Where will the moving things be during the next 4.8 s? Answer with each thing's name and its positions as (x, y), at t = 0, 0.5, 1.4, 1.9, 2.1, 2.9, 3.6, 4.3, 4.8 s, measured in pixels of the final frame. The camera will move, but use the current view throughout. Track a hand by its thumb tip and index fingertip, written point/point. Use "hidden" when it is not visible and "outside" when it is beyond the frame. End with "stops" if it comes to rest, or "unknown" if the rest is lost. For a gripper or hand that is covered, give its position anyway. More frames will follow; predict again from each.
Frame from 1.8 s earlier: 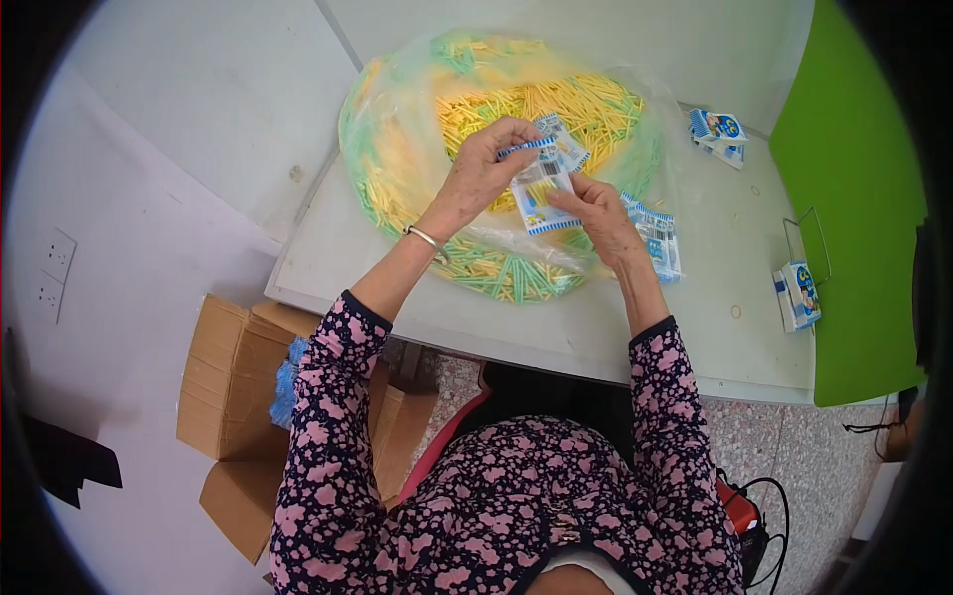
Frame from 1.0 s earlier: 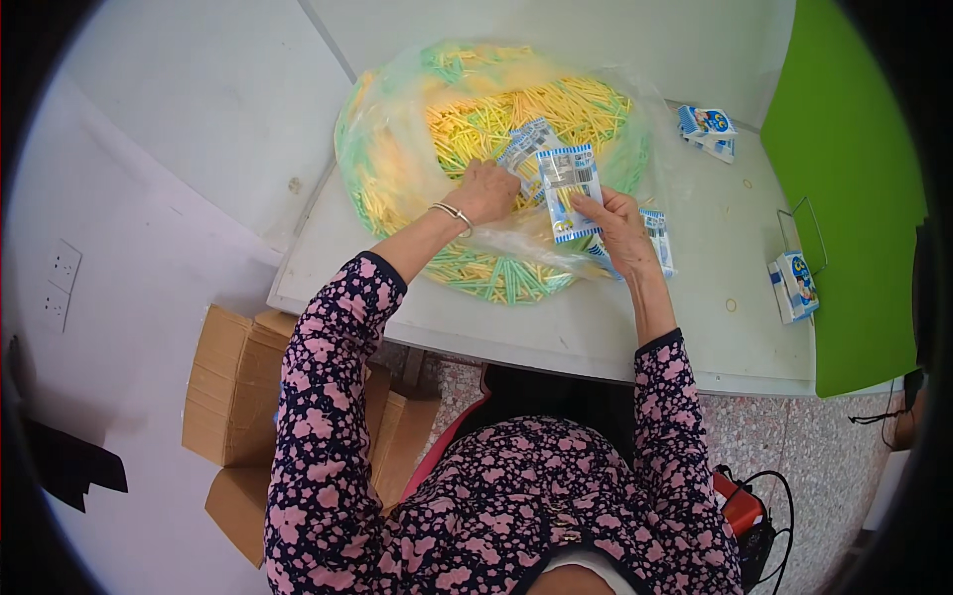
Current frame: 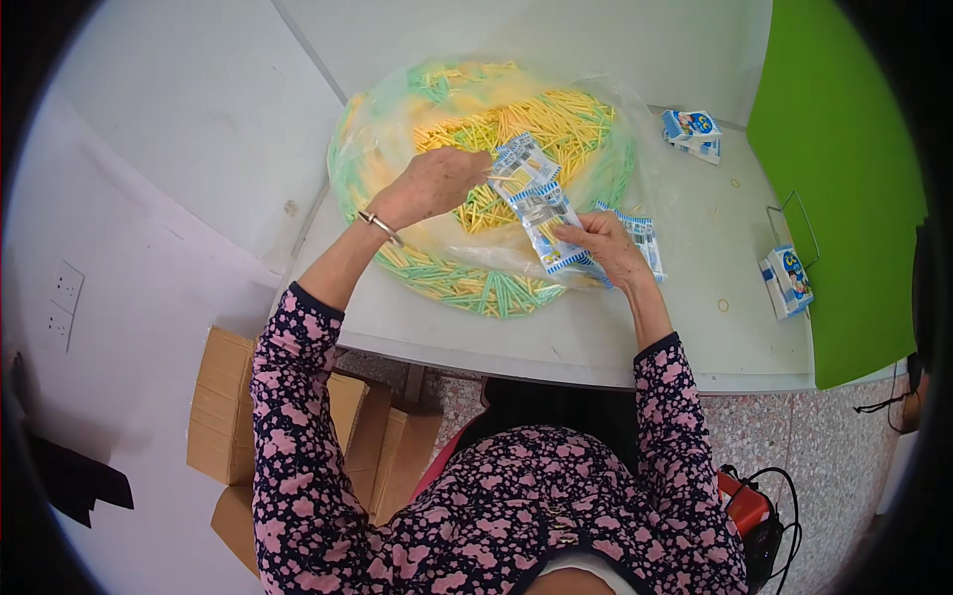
blue and white plastic packet: (549, 228) (539, 241) (537, 245) (549, 230) (551, 216) (565, 205) (556, 220) (547, 234) (547, 241)
left hand: (470, 181)/(477, 174) (499, 210)/(500, 203) (515, 199)/(515, 192) (544, 197)/(555, 174) (543, 187)/(552, 156) (515, 180)/(522, 173) (491, 212)/(488, 204) (473, 169)/(477, 169) (487, 174)/(506, 171)
right hand: (559, 230)/(552, 235) (546, 245)/(542, 248) (549, 243)/(538, 242) (558, 226)/(543, 231) (563, 215)/(546, 218) (560, 218)/(551, 216) unknown

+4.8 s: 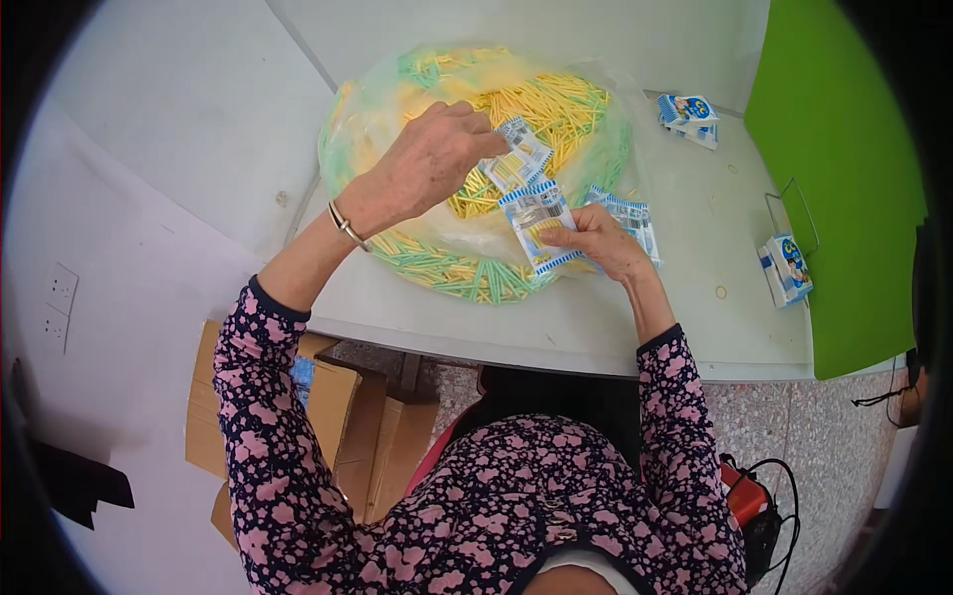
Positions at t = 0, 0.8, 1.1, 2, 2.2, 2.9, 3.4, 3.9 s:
blue and white plastic packet: (541, 226) (543, 212) (515, 146) stops
blue and white plastic packet: hidden hidden (625, 232) (637, 211) (641, 202) (592, 226) (547, 220) (572, 226)
left hand: (478, 158)/(498, 155) (526, 185)/(537, 156) (502, 126)/(499, 102) (618, 186)/(621, 157) (626, 196)/(627, 165) (584, 188)/(578, 189) (507, 173)/(509, 170) (447, 158)/(465, 147)
right hand: (543, 240)/(540, 241) (552, 226)/(549, 228) (622, 219)/(644, 209) (661, 193)/(663, 191) (667, 187)/(667, 184) (596, 204)/(597, 204) (563, 212)/(566, 220) (587, 215)/(590, 229)

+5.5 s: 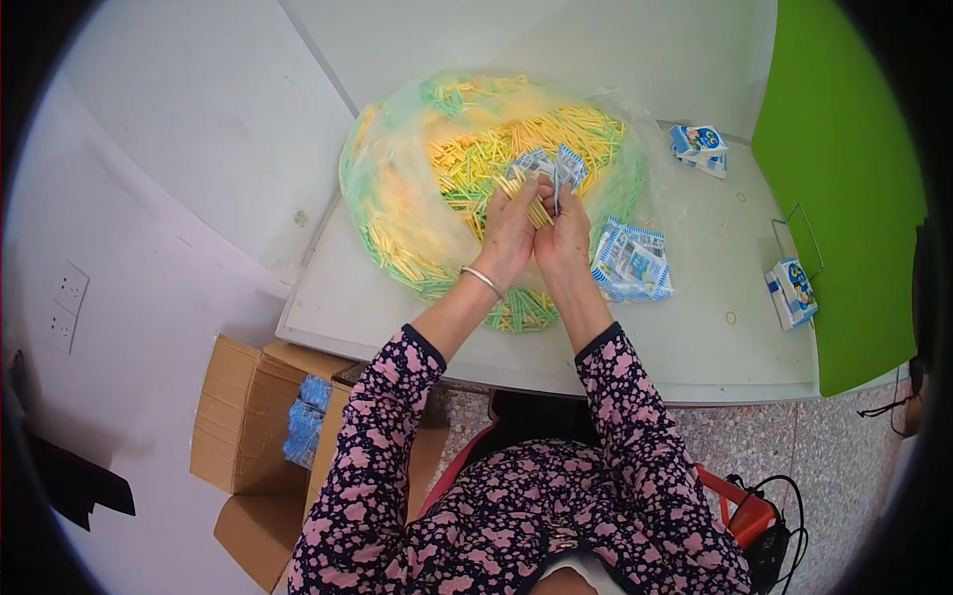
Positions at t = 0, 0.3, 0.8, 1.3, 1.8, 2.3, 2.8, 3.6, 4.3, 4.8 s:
blue and white plastic packet: (566, 178) (572, 177) (555, 188) (552, 229) (563, 242) (561, 245) (548, 227) (592, 223) (583, 231) (575, 238)
bunch of yellow sticks: (523, 201) (529, 200) (502, 189) (505, 168) (515, 178) (526, 197) hidden hidden hidden hidden
left hand: (534, 180)/(538, 181) (546, 189)/(548, 178) (493, 163)/(510, 165) (493, 133)/(519, 149) (529, 165)/(554, 188) (543, 186)/(559, 190) (551, 203)/(551, 190) (516, 236)/(511, 236) (502, 241)/(496, 240) (494, 200)/(490, 200)
right hand: (565, 184)/(551, 180) (573, 185)/(560, 180) (572, 186)/(564, 190) (563, 227)/(557, 241) (569, 237)/(557, 244) (572, 236)/(557, 235) (564, 229)/(552, 224) (591, 230)/(580, 223) (582, 239)/(571, 234) (578, 238)/(565, 247)

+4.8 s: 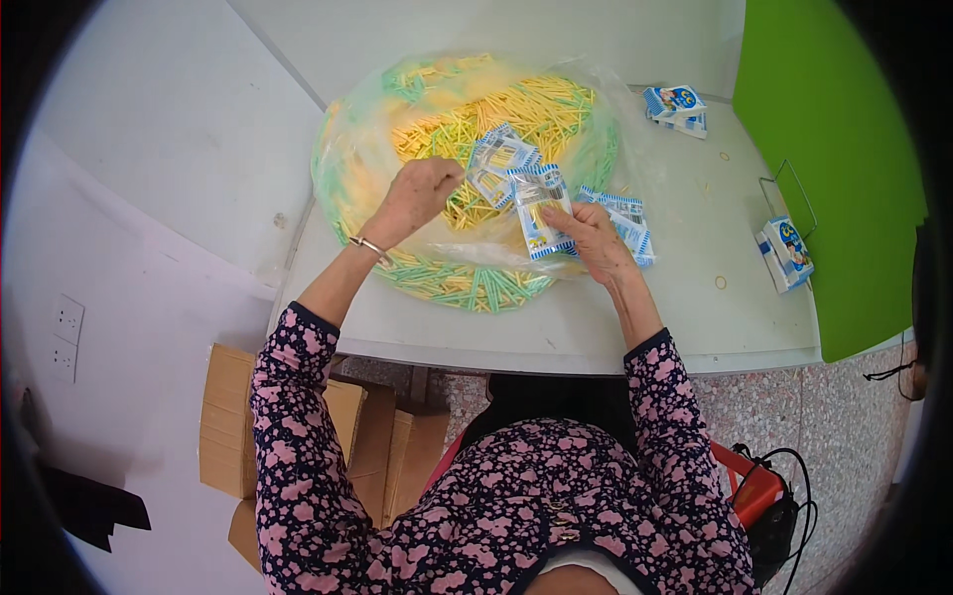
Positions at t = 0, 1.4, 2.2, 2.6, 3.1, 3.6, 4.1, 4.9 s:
blue and white plastic packet: (543, 211) (532, 239) (553, 229) (562, 226) (548, 205) (519, 162) (495, 160) (495, 160)
blue and white plastic packet: hidden hidden hidden hidden hidden (607, 230) (594, 212) (544, 228)
left hand: (458, 182)/(454, 181) (531, 195)/(540, 176) (553, 196)/(560, 170) (550, 201)/(553, 180) (536, 181)/(538, 155) (518, 167)/(508, 145) (590, 196)/(587, 188) (525, 214)/(524, 208)
right hand: (546, 211)/(535, 222) (538, 240)/(522, 245) (550, 226)/(538, 232) (560, 218)/(541, 226) (575, 227)/(575, 231) (613, 232)/(632, 217) (607, 204)/(617, 187) (546, 225)/(547, 226)

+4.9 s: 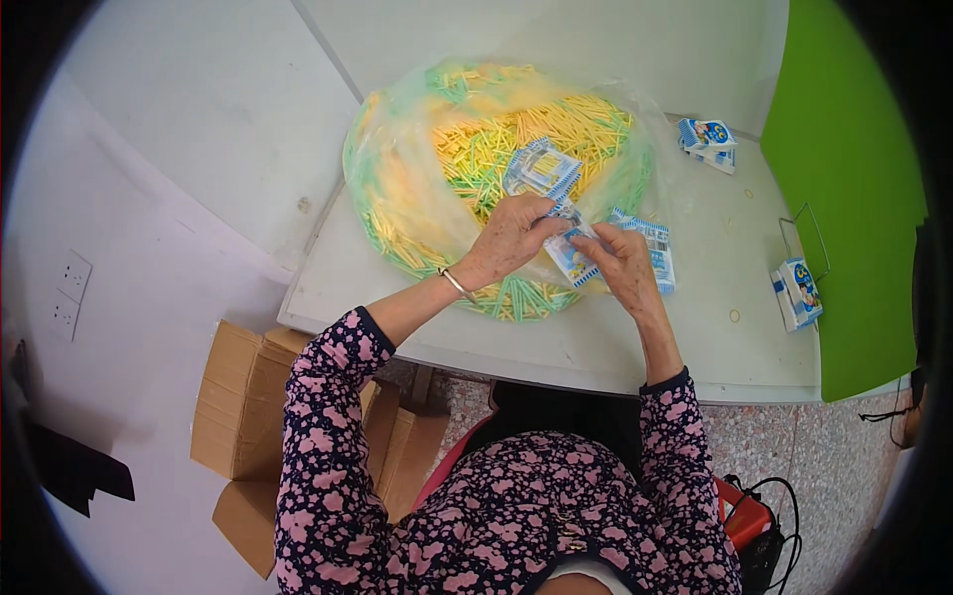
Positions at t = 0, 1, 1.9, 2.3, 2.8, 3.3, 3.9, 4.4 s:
blue and white plastic packet: (573, 244) (569, 243) (574, 243) (571, 194) (536, 169) (542, 160) (538, 206) (542, 212)
bunch of yellow sticks: hidden hidden (431, 161) (468, 167) (485, 167) (482, 175) (490, 141) (495, 161)
left hand: (560, 228)/(559, 222) (441, 213)/(454, 192) (446, 187)/(445, 183) (477, 152)/(489, 158) (500, 164)/(503, 166) (473, 147)/(486, 154) (478, 110)/(500, 122) (499, 136)/(521, 155)
right hand: (580, 241)/(579, 243) (582, 244)/(590, 264) (586, 244)/(591, 265) (574, 198)/(564, 198) (533, 169)/(524, 159) (546, 164)/(542, 158) (548, 210)/(539, 214) (553, 217)/(541, 217)

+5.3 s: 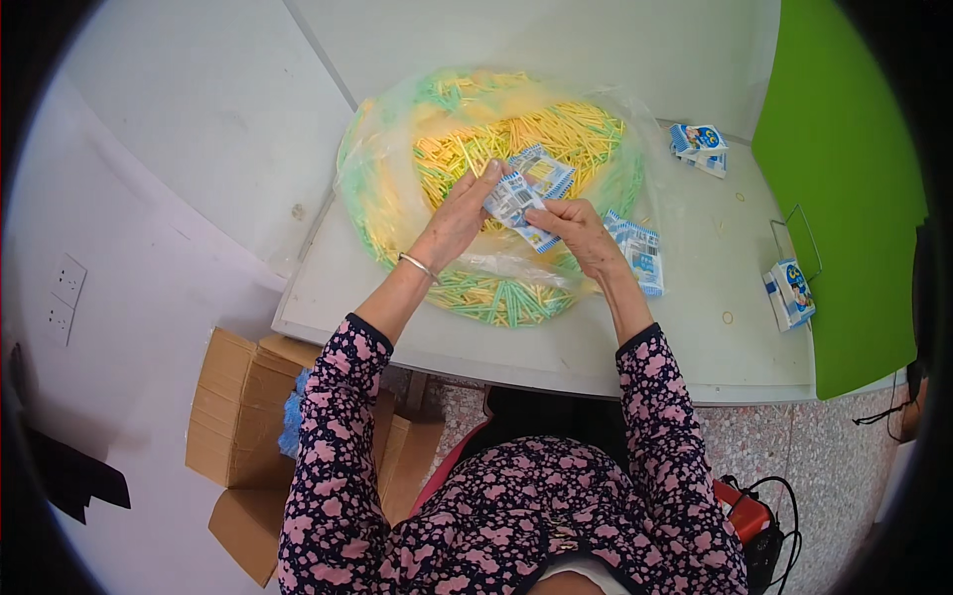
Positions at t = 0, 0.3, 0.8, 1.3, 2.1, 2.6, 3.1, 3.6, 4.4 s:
blue and white plastic packet: (521, 210) (506, 199) (511, 198) (531, 209) (553, 213) (576, 223) (536, 170) (533, 177) (533, 177)
blue and white plastic packet: hidden hidden hidden hidden hidden hidden (633, 257) (648, 240) (595, 236)
left hand: (494, 164)/(521, 177) (487, 183)/(487, 176) (503, 195)/(502, 157) (529, 195)/(531, 170) (553, 203)/(555, 180) (569, 210)/(569, 182) (526, 155)/(511, 133) (617, 215)/(609, 182) (596, 219)/(583, 215)
right hand: (530, 216)/(521, 218) (517, 202)/(507, 204) (527, 198)/(512, 190) (528, 226)/(522, 220) (549, 230)/(543, 225) (570, 234)/(563, 233) (638, 250)/(660, 245) (648, 235)/(654, 228) (601, 236)/(596, 235)

